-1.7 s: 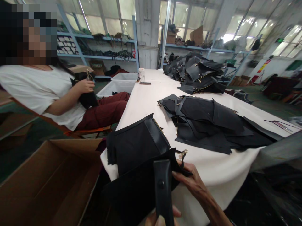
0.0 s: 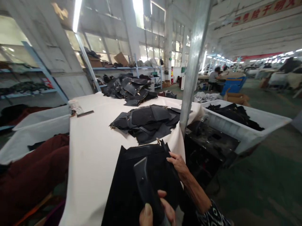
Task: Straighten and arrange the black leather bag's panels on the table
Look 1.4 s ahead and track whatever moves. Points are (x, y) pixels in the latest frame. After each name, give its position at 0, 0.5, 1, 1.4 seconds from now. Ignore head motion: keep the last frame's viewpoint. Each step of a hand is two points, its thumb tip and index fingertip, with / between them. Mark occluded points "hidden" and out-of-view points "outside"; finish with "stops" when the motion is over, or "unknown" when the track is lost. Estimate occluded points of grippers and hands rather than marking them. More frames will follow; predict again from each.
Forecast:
black leather bag panels with zipper: (139, 185) (167, 174) (185, 160) (185, 150)
black handheld electric trimmer: hidden (175, 175) (183, 160) (162, 154)
right hand: (166, 159)/(162, 156) (180, 153)/(174, 151) (189, 140)/(182, 140) (175, 126)/(169, 127)

